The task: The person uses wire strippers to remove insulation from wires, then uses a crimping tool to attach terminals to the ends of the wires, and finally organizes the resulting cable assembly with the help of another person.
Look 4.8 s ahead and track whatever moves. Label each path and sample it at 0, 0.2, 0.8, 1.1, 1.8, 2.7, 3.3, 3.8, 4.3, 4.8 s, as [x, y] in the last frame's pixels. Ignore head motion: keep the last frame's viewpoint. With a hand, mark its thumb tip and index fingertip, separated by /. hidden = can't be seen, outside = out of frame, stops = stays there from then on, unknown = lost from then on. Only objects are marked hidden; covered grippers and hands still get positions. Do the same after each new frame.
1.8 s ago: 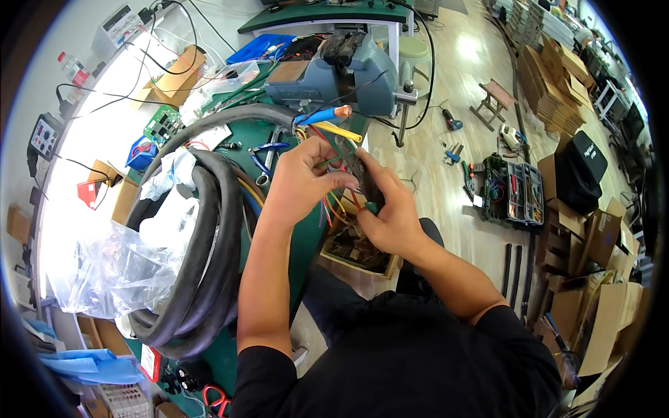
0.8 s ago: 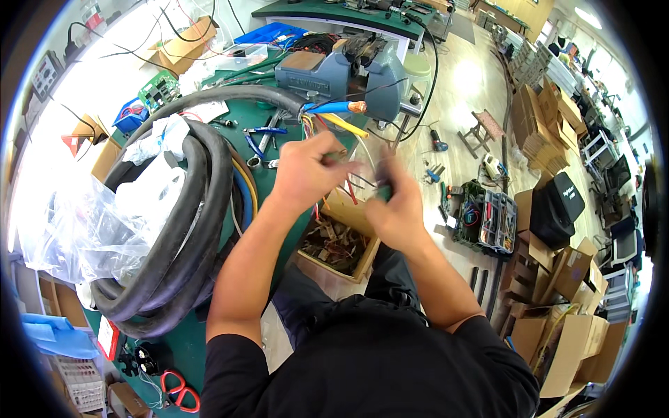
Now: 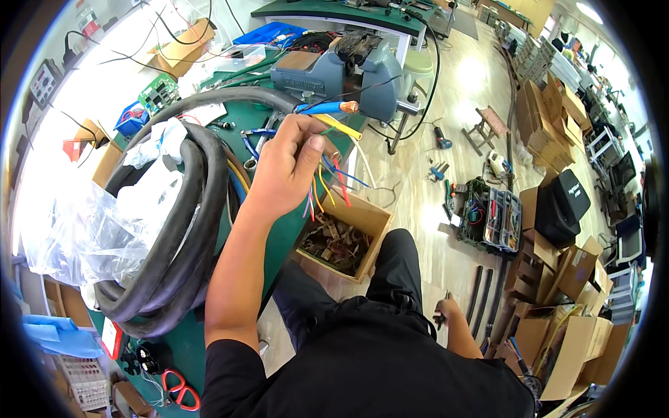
green-handled wire stripper: [443, 311] [450, 235] [355, 161] [354, 161] [352, 159] [350, 160] [348, 160] [488, 137] [446, 302] [431, 264]
left hand: [322, 136]/[322, 132] [326, 144]/[323, 139] [320, 156]/[322, 143] [320, 156]/[321, 142] [321, 149]/[320, 141] [324, 143]/[322, 144] [348, 170]/[322, 141] [335, 166]/[303, 148] [304, 151]/[325, 135] [389, 82]/[383, 79]
right hand: [439, 304]/[450, 291] [442, 257]/[457, 228] [372, 188]/[363, 126] [372, 187]/[362, 125] [370, 187]/[359, 128] [363, 191]/[354, 131] [357, 194]/[351, 138] [458, 155]/[494, 100] [440, 302]/[452, 281] [427, 276]/[442, 257]

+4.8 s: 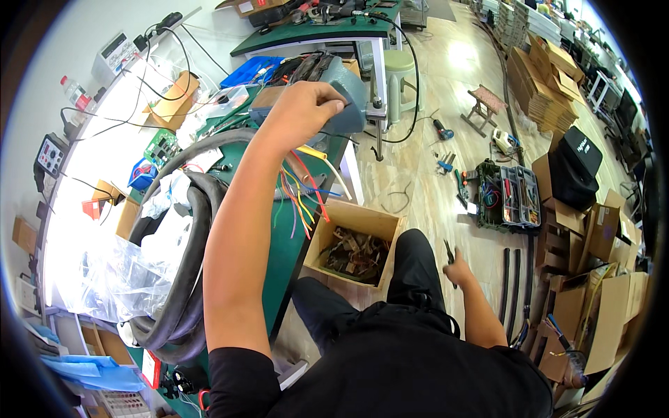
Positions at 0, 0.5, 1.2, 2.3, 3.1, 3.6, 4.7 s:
green-handled wire stripper: [451, 259] [428, 228] [329, 195] [325, 194] [324, 193] [322, 193] [305, 188]
left hand: [341, 99]/[340, 96] [319, 110]/[323, 101] [298, 192]/[300, 185] [300, 193]/[302, 187] [300, 190]/[301, 186] [299, 189]/[300, 188] [309, 198]/[293, 181]
right hand: [448, 272]/[460, 250] [429, 246]/[432, 212] [354, 217]/[329, 165] [349, 214]/[324, 167] [348, 213]/[323, 166] [345, 215]/[318, 165] [332, 222]/[310, 172]

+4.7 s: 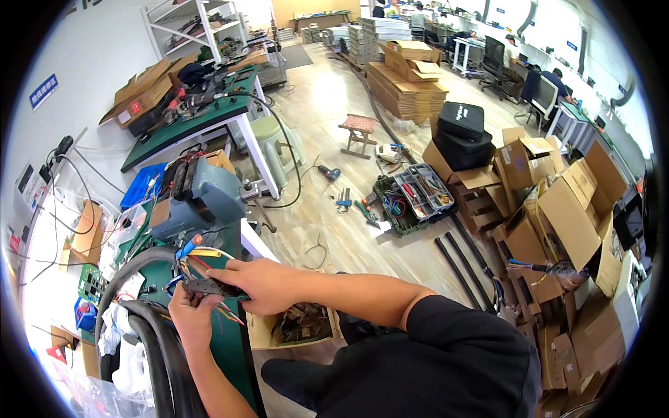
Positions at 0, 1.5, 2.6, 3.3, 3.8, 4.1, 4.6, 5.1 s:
green-handled wire stripper: [214, 286] [220, 281] [247, 247] [422, 298] [424, 312] [407, 297] [308, 252] [223, 280]
left hand: [222, 293]/[204, 284] [219, 286]/[206, 272] [207, 281]/[200, 291] [167, 304]/[197, 283] [222, 227]/[219, 220] [180, 206]/[187, 206] [191, 282]/[198, 274] [205, 289]/[206, 283]
right hand: [249, 305]/[212, 271] [249, 295]/[209, 262] [253, 260]/[231, 217] [416, 303]/[408, 283] [417, 317]/[423, 297] [404, 305]/[406, 282] [327, 269]/[299, 231] [253, 289]/[211, 254]

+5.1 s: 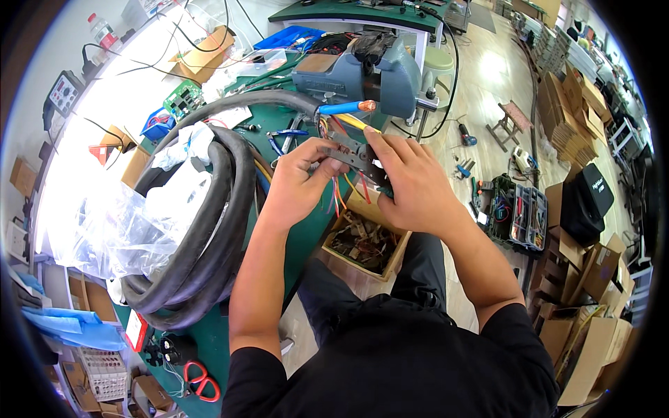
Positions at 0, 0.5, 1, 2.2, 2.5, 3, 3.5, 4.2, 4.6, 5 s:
left hand: [336, 159]/[340, 153] [333, 163]/[339, 154] [331, 162]/[338, 154] [335, 158]/[336, 160] [335, 160]/[337, 158] [335, 162]/[339, 159] [335, 161]/[341, 161] [336, 156]/[340, 162] [341, 157]/[340, 161] [354, 167]/[347, 146]
right hand: [386, 191]/[374, 129] [383, 191]/[369, 134] [385, 190]/[369, 133] [387, 193]/[366, 136] stops

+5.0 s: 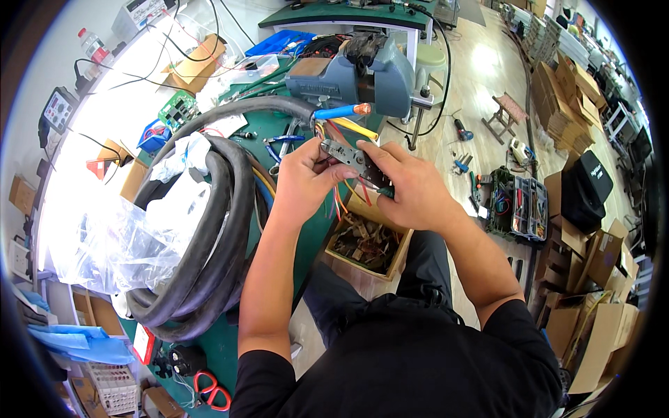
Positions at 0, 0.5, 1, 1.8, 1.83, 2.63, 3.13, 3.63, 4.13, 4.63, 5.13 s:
green-handled wire stripper: [361, 164] [358, 158] [363, 160] [485, 199] [479, 221] [460, 274] [465, 283] [462, 269] [461, 274] [457, 259] [457, 260]
thick black cable end with colored wires: [326, 134] [322, 135] [324, 135] [332, 137] [330, 138] [344, 141] [332, 147] [331, 140] [316, 138] [313, 138] [334, 140]
left hand: [354, 170]/[345, 149] [353, 164]/[341, 153] [361, 169]/[346, 149] [342, 174]/[327, 156] [342, 176]/[329, 155] [340, 158]/[346, 147] [280, 190]/[282, 199] [337, 184]/[356, 170] [265, 158]/[268, 157] [271, 167]/[256, 162] [342, 188]/[349, 178]
right hand: [380, 195]/[364, 143] [373, 193]/[364, 139] [382, 194]/[364, 137] [484, 224]/[487, 188] [481, 242]/[481, 210] [454, 286]/[463, 268] [460, 292]/[468, 274] [456, 281]/[465, 263] [456, 284]/[463, 267] [454, 270]/[461, 249] [452, 270]/[459, 250]

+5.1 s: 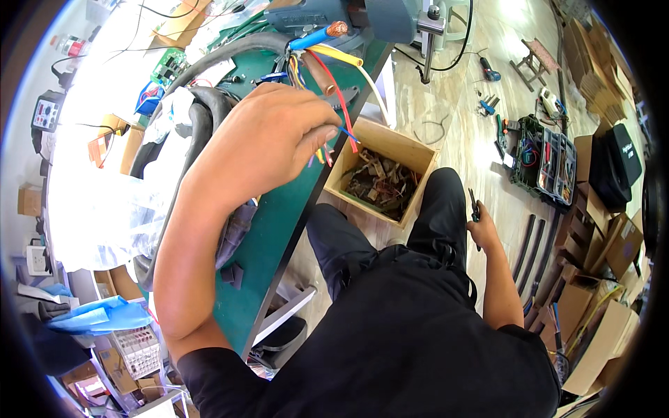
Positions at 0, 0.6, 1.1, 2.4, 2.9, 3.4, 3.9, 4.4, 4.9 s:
green-handled wire stripper: [476, 212] [476, 214] [476, 217] [487, 194] [400, 98] [540, 125] [490, 235] [466, 122] [342, 103]
left hand: [317, 131]/[327, 119] [303, 134]/[312, 125] [287, 149]/[301, 139] [289, 81]/[295, 80] [295, 87]/[304, 75] [299, 86]/[290, 79] [296, 80]/[287, 74] [308, 90]/[309, 85] [303, 102]/[310, 94]
right hand: [470, 224]/[479, 201] [469, 226]/[479, 204] [471, 227]/[481, 205] [481, 210]/[494, 180] [438, 151]/[391, 77] [550, 129]/[540, 95] [494, 218]/[492, 220] [466, 156]/[466, 92] [387, 132]/[343, 65]

